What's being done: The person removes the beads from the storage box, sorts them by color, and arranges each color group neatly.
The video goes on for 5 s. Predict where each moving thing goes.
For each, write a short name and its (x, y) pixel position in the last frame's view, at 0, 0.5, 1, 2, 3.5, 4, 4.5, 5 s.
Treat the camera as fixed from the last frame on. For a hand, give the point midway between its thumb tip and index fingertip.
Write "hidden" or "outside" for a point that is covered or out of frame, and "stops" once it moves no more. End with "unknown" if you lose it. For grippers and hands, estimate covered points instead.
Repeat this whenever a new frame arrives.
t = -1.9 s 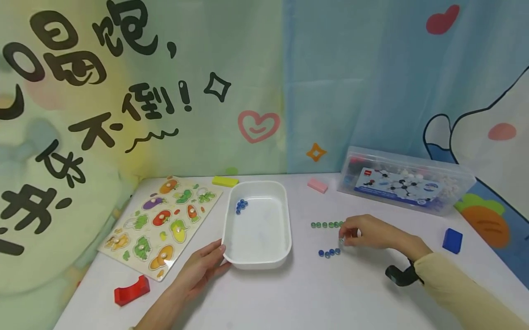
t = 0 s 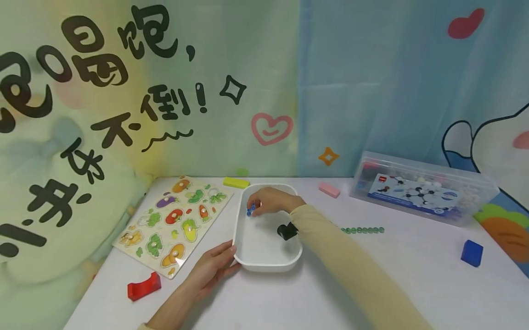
blue glass bead: hidden (253, 212) (256, 214) (357, 244) (362, 257) stops
right hand: (258, 211) (258, 217) (264, 214) (359, 243) (287, 206) (265, 207) (265, 208) (271, 212)

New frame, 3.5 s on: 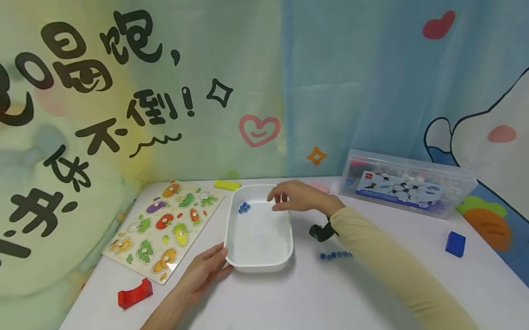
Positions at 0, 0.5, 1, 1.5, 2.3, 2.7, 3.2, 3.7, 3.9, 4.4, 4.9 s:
blue glass bead: hidden hidden hidden (255, 211) (321, 217) (358, 244) (357, 251) stops
right hand: (277, 206) (256, 208) (256, 209) (262, 213) (324, 219) (360, 244) (359, 251) (358, 242) (348, 226) (279, 203) (253, 208)

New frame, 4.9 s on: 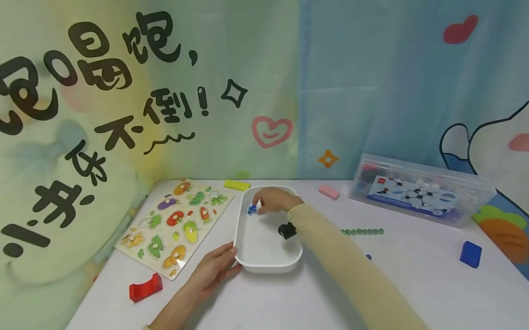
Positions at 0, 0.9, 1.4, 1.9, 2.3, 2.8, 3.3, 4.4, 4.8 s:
blue glass bead: hidden (257, 211) (300, 204) (369, 236) (377, 256) stops
blue glass bead: hidden (258, 234) (258, 234) (258, 234) (258, 234) (258, 234) (258, 234) (246, 255) (251, 251)
right hand: (262, 209) (265, 213) (306, 207) (371, 237) (379, 255) (376, 248) (299, 218) (254, 253) (256, 247)

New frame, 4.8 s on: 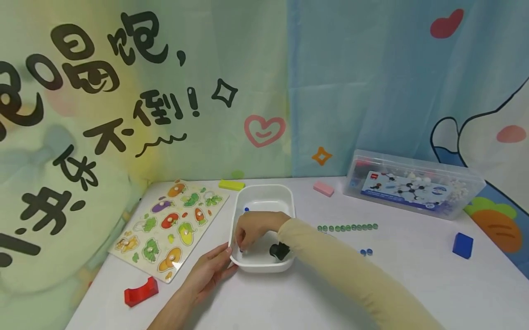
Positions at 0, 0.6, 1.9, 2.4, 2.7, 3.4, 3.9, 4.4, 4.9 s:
blue glass bead: (244, 251) (338, 220) (376, 251) stops
blue glass bead: (245, 216) (245, 216) (245, 216) (245, 216) (245, 216) (248, 215) (259, 206) (335, 210) (381, 245)
right hand: (251, 246) (342, 219) (373, 233) (285, 202) (252, 209) (255, 218) (265, 209) (338, 213) (381, 245)

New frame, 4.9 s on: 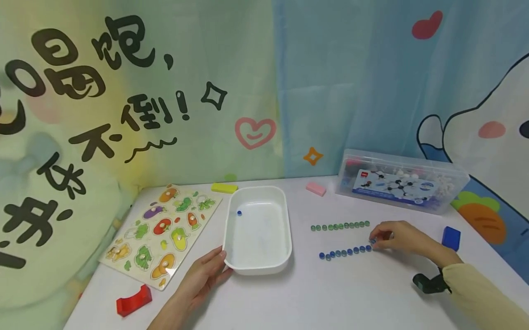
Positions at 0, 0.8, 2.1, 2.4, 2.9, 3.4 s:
blue glass bead: (239, 213) (239, 213) (239, 213) (240, 215) (265, 199) (369, 219)
right hand: (373, 242) (371, 231) (247, 214) (248, 216) (273, 201) (371, 220)

